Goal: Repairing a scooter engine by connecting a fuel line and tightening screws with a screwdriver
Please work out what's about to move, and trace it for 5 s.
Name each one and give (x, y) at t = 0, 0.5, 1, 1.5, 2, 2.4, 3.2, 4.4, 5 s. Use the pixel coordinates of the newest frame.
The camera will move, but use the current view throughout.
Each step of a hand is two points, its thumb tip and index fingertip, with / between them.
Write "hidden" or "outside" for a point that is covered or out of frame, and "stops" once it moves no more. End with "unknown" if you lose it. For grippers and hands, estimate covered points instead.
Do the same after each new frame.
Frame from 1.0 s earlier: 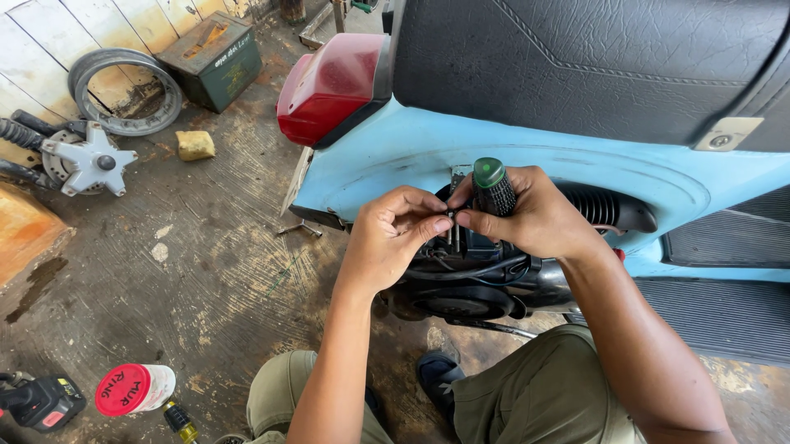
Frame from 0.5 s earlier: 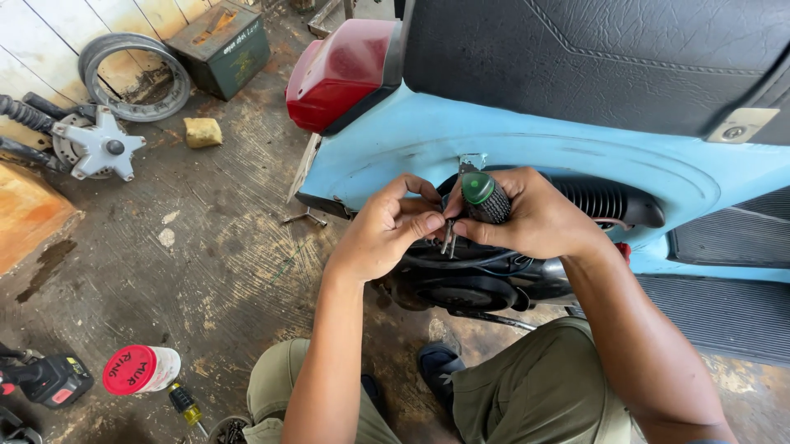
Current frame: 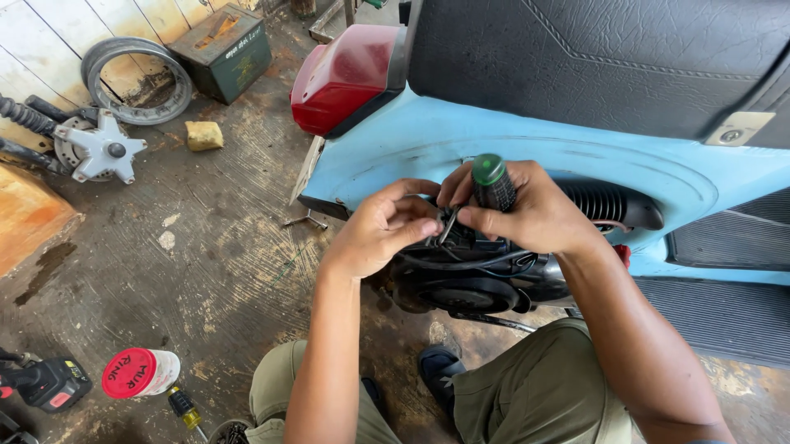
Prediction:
green and black screwdriver: (494, 187) (461, 200) (436, 198) (293, 183) (337, 177) stops
long metal screw: (437, 223) (438, 225) (423, 217) (270, 194) (339, 175) (345, 172) stops
left hand: (435, 228)/(439, 195) (455, 235)/(457, 223) (434, 215)/(442, 210) (290, 190)/(292, 182) (349, 172)/(353, 166) (356, 168)/(359, 162) stops
right hand: (457, 217)/(458, 211) (447, 236)/(449, 214) (451, 234)/(436, 220) (448, 202)/(452, 198) (440, 194)/(452, 203) (441, 196)/(452, 208) (439, 199)/(460, 216) stops

